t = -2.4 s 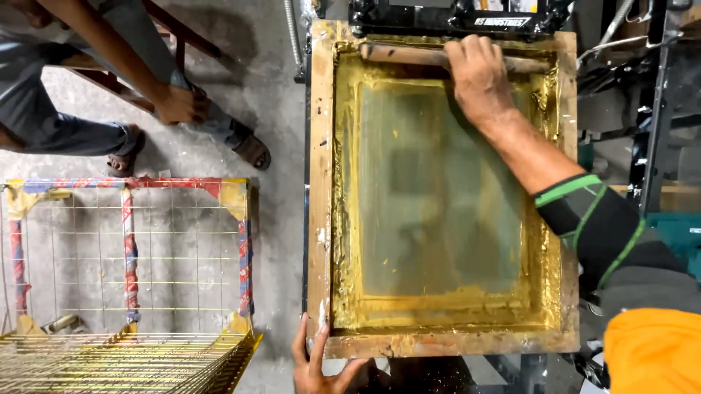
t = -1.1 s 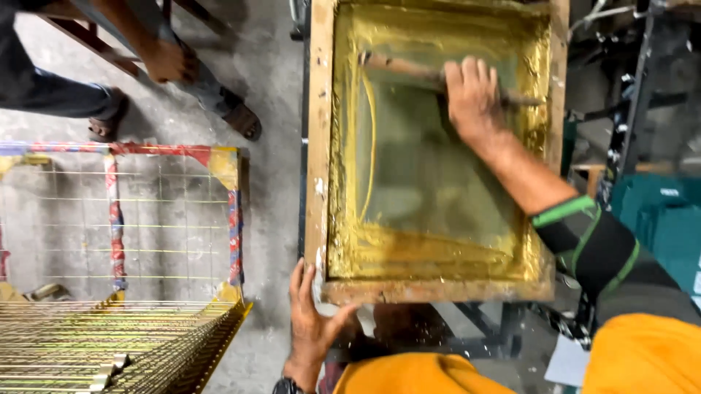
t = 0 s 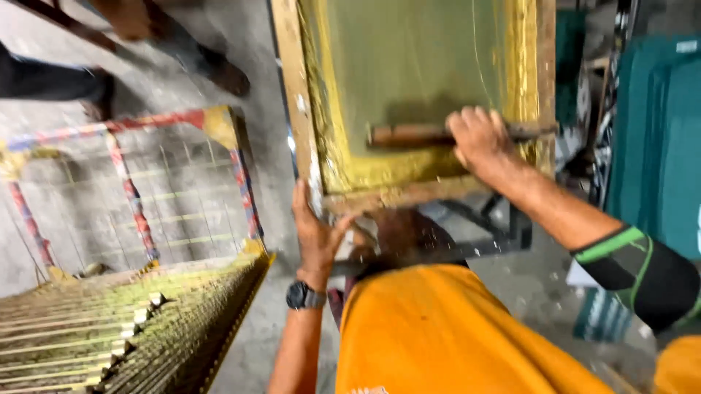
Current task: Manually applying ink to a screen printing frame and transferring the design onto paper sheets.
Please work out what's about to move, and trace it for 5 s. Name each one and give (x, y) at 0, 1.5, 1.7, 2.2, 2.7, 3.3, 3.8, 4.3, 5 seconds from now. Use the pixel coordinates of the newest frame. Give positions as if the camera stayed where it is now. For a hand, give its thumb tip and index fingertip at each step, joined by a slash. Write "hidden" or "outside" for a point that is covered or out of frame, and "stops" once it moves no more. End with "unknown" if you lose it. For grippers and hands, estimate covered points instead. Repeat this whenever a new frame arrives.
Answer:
wooden squeegee: (460, 134) outside (442, 89) (437, 143) (434, 38) outside outside (435, 150) outside
left hand: (356, 217)/(302, 187) (352, 230)/(330, 204) (351, 217)/(330, 193) (349, 213)/(328, 191) (355, 237)/(334, 215) (356, 242)/(332, 218) (351, 241)/(326, 214) (344, 216)/(321, 191) (355, 238)/(328, 211)
right hand: (460, 161)/(452, 146) outside (445, 103)/(440, 76) (440, 154)/(435, 130) (436, 62)/(427, 30) outside outside (437, 160)/(437, 135) outside

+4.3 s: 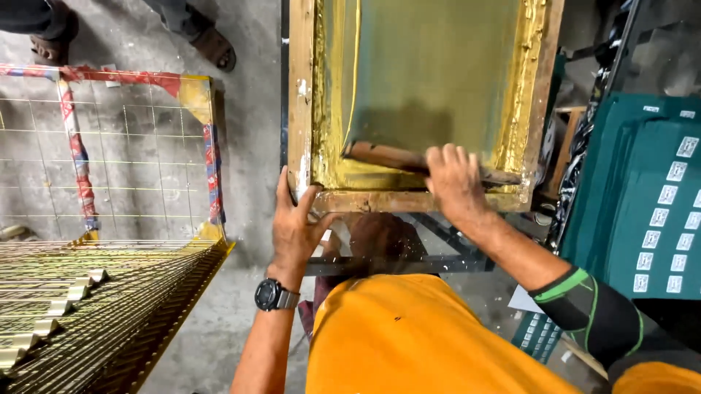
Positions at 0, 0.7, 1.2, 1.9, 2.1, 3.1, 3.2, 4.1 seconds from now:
wooden squeegee: (432, 164) outside (423, 121) (435, 130) (444, 60) outside outside (424, 174)
wooden screen printing frame: (427, 57) (424, 90) (428, 70) (421, 66) (423, 81) (418, 95) (412, 97) (417, 76)
left hand: (335, 215)/(317, 186) (343, 239)/(321, 208) (335, 224)/(320, 197) (333, 225)/(320, 201) (331, 237)/(315, 212) (334, 247)/(315, 217) (331, 246)/(313, 216) (329, 218)/(311, 193)
right hand: (432, 174)/(437, 150) outside (423, 125)/(416, 107) (433, 147)/(433, 126) (440, 84)/(438, 52) outside outside (422, 188)/(422, 164)

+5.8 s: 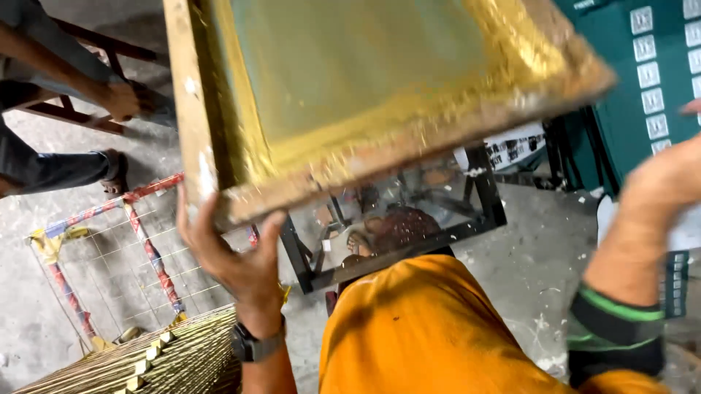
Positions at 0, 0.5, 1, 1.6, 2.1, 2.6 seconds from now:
wooden screen printing frame: (361, 44) (351, 84) (359, 71) stops
dark green printed sheet: hidden (357, 140) (347, 157) (349, 153) (373, 227) hidden
left hand: (286, 212)/(210, 192) (243, 251)/(138, 268) (266, 255)/(249, 247) (280, 167)/(274, 162) (309, 245)/(309, 244) (320, 285)/(320, 279)
right hand: (697, 130)/(662, 133) (432, 122)/(433, 112) (405, 110)/(408, 96) (410, 127)/(411, 118) (436, 200)/(433, 196) (445, 201)/(445, 195)

